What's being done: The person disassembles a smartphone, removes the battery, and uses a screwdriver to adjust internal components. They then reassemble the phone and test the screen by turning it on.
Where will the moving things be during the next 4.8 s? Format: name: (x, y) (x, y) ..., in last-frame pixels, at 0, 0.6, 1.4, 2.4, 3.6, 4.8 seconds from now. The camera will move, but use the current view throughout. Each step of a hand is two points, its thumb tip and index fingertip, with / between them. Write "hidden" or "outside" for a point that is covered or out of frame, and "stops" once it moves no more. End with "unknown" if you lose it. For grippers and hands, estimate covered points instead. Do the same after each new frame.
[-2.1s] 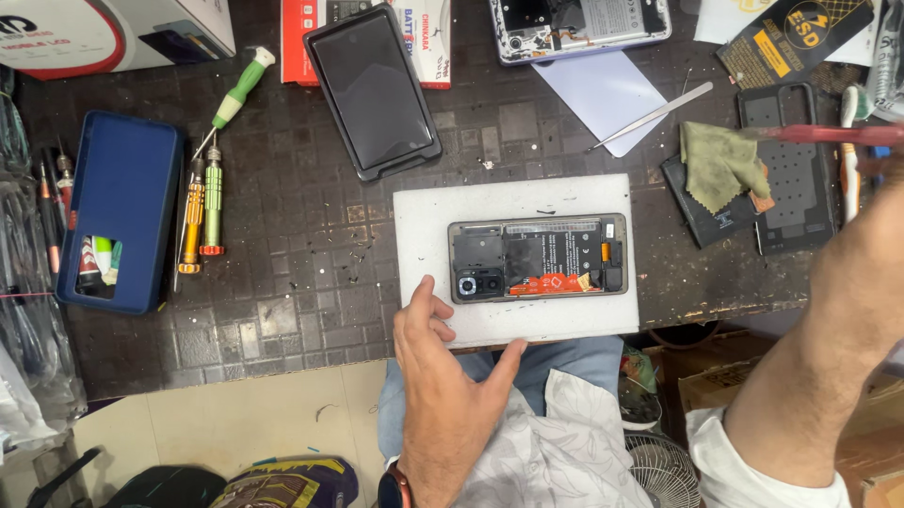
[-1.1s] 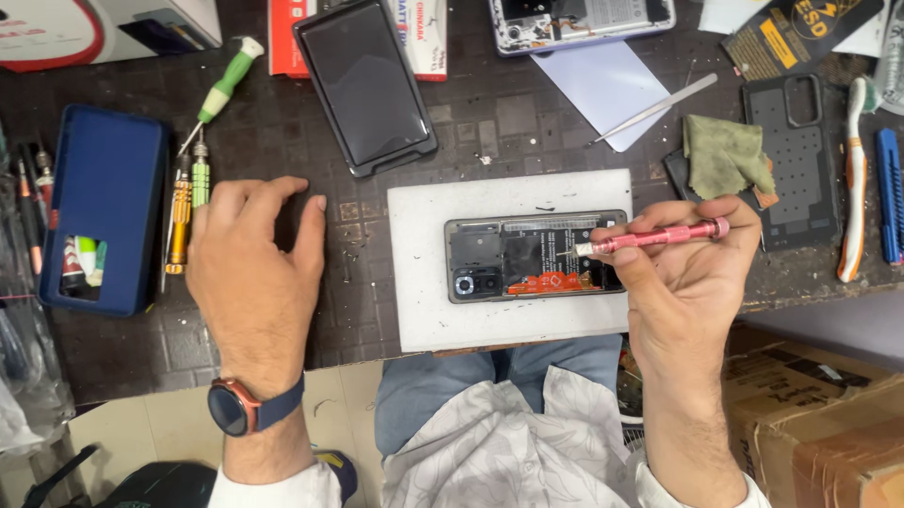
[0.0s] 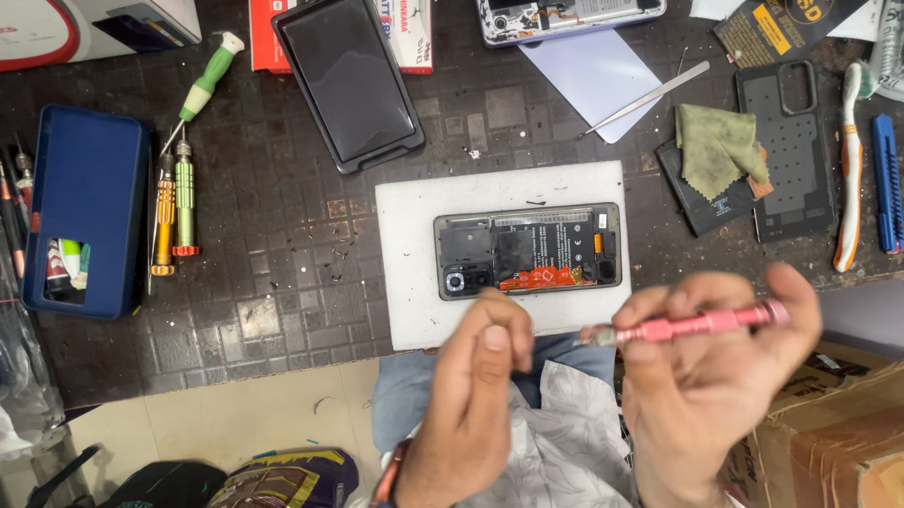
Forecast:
pink precision screwdriver: (685, 326) (683, 401) (702, 347) (560, 199) (618, 172) (637, 152)
left hand: (495, 324)/(525, 351) (530, 333)/(553, 361) (480, 318)/(527, 303) (481, 246)/(444, 208) (516, 272)/(494, 198) (482, 259)/(471, 242)
right hand: (639, 332)/(771, 284) (590, 400)/(748, 336) (597, 340)/(735, 305) (523, 216)/(603, 132) (583, 183)/(709, 112) (615, 155)/(731, 86)

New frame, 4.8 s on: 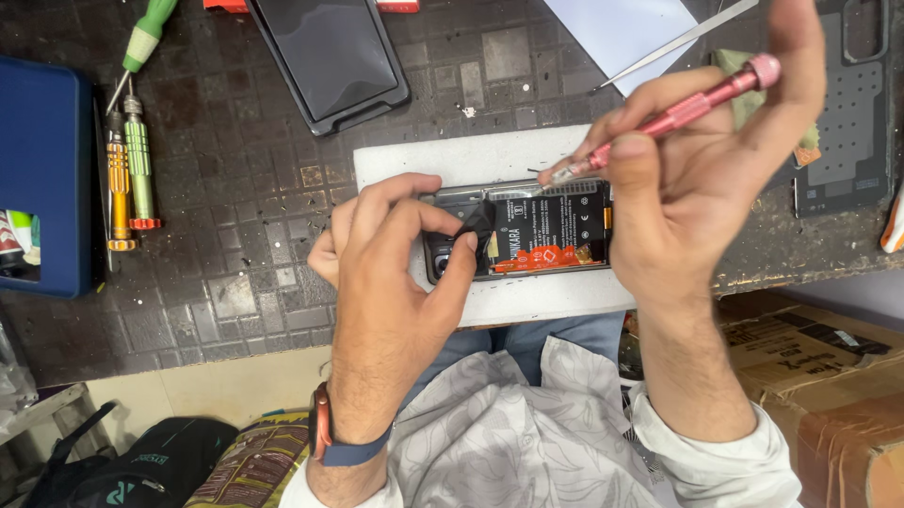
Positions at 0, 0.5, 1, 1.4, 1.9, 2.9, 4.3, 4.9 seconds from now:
pink precision screwdriver: (661, 124) (680, 172) (669, 185) (676, 181) (688, 177) (632, 120) (601, 124) (601, 124)
black smartphone with exposed battery and orange tab: (531, 230) (528, 228) (528, 231) (532, 231) (530, 231) (528, 231) (528, 240) (519, 272)
left hand: (469, 250)/(456, 231) (476, 260)/(466, 221) (476, 251)/(456, 230) (485, 252)/(465, 221) (474, 309)/(455, 193) (475, 303)/(473, 243) (478, 278)/(395, 195) (438, 304)/(445, 183)
right hand: (632, 128)/(792, 38) (655, 179)/(785, 106) (643, 189)/(774, 125) (651, 193)/(789, 122) (671, 177)/(790, 120) (628, 131)/(669, 115) (556, 292)/(592, 180) (528, 376)/(583, 236)

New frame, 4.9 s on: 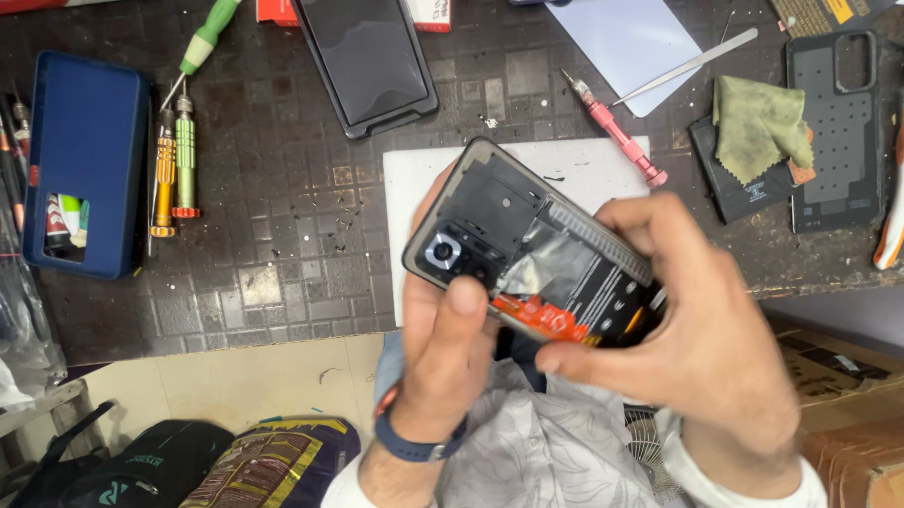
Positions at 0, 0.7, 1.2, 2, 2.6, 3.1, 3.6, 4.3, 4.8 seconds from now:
black smartphone with exposed battery and orange tab: (537, 258) (545, 378) (573, 387) (588, 386) (560, 361) (563, 343) (581, 366) (565, 355) (524, 321)
left hand: (465, 279)/(469, 175) (408, 281)/(533, 248) (433, 275)/(566, 268) (438, 279)/(571, 253) (455, 292)/(583, 268) (567, 333)/(593, 303) (574, 363)/(605, 326) (522, 317)/(583, 285) (444, 276)/(493, 211)
right hand: (542, 360)/(597, 231) (546, 312)/(543, 279) (564, 285)/(566, 257) (554, 266)/(554, 253) (592, 315)/(579, 263) (586, 319)/(583, 247) (598, 334)/(596, 283) (587, 304)/(597, 238) (555, 405)/(574, 343)

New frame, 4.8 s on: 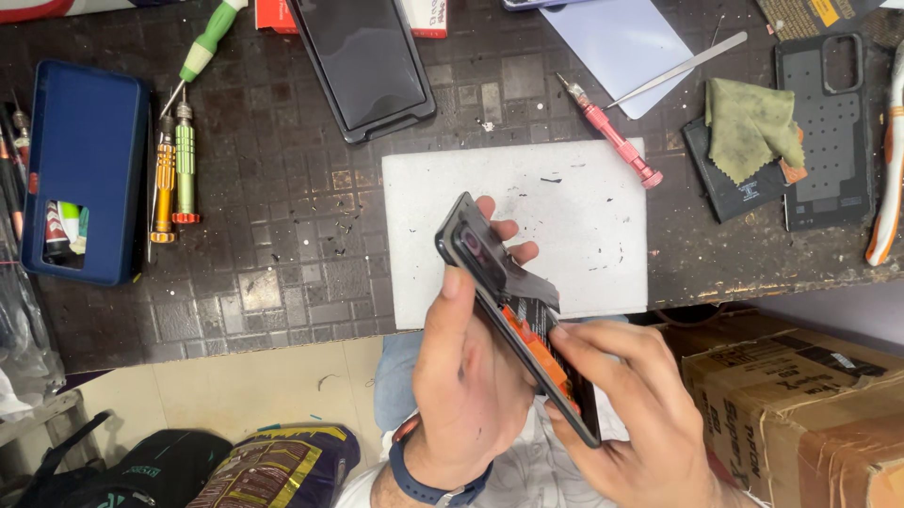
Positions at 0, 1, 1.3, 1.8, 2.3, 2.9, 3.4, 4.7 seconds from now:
black smartphone with exposed battery and orange tab: (520, 319) (512, 256) (514, 241) (520, 243) (518, 241) (519, 239) (516, 236) (509, 236)
left hand: (441, 273)/(489, 211) (487, 240)/(529, 263) (536, 257)/(531, 225) (553, 267)/(532, 227) (552, 260)/(530, 226) (554, 265)/(531, 220) (550, 257)/(527, 224) (547, 268)/(500, 175)
right hand: (552, 403)/(569, 340) (608, 324)/(596, 281) (574, 359)/(572, 324) (578, 363)/(565, 322) (574, 360)/(566, 319) (574, 360)/(567, 323) (571, 352)/(567, 319) (564, 338)/(565, 309)

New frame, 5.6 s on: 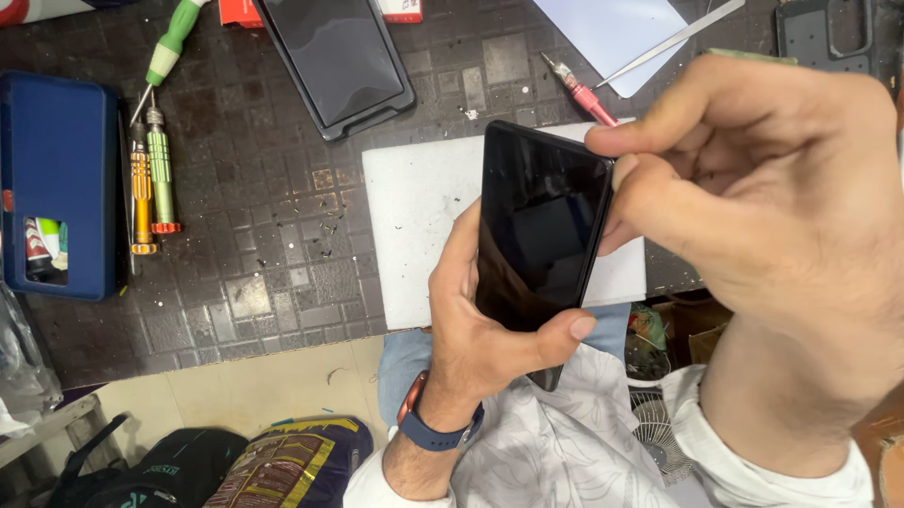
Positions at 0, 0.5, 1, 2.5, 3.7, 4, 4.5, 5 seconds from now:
black smartphone with exposed battery and orange tab: (540, 247) (540, 241) (486, 216) (458, 205) (460, 197) (463, 193) (468, 195) (476, 187)
left hand: (586, 320)/(533, 196) (593, 308)/(540, 215) (556, 264)/(480, 182) (531, 245)/(446, 169) (535, 248)/(442, 155) (535, 249)/(432, 146) (539, 251)/(438, 138) (532, 251)/(448, 138)
right hand: (634, 172)/(623, 160) (594, 135)/(586, 125) (576, 331)/(570, 267) (555, 307)/(547, 273) (553, 312)/(548, 288) (554, 307)/(549, 287) (554, 314)/(552, 296) (551, 318)/(558, 301)

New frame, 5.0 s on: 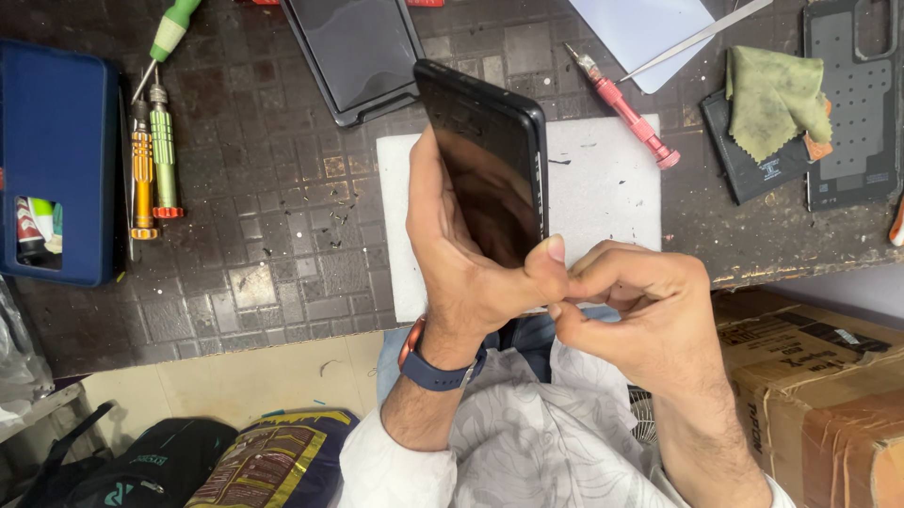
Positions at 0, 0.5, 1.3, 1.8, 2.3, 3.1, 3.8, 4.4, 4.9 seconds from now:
black smartphone with exposed battery and orange tab: (493, 179) (551, 190) (499, 275) (536, 278) (540, 281) (550, 312) (556, 319) (555, 311) (555, 309)
left hand: (552, 246)/(467, 126) (577, 274)/(541, 125) (460, 237)/(500, 165) (546, 206)/(552, 137) (555, 216)/(557, 138) (580, 242)/(583, 159) (620, 348)/(611, 152) (612, 343)/(610, 147) (611, 343)/(613, 147)
right hand: (562, 315)/(570, 299) (590, 222)/(559, 206) (497, 363)/(542, 314) (579, 247)/(596, 159) (594, 249)/(595, 193) (600, 268)/(590, 225) (617, 266)/(594, 245) (617, 271)/(613, 260) (619, 270)/(626, 271)

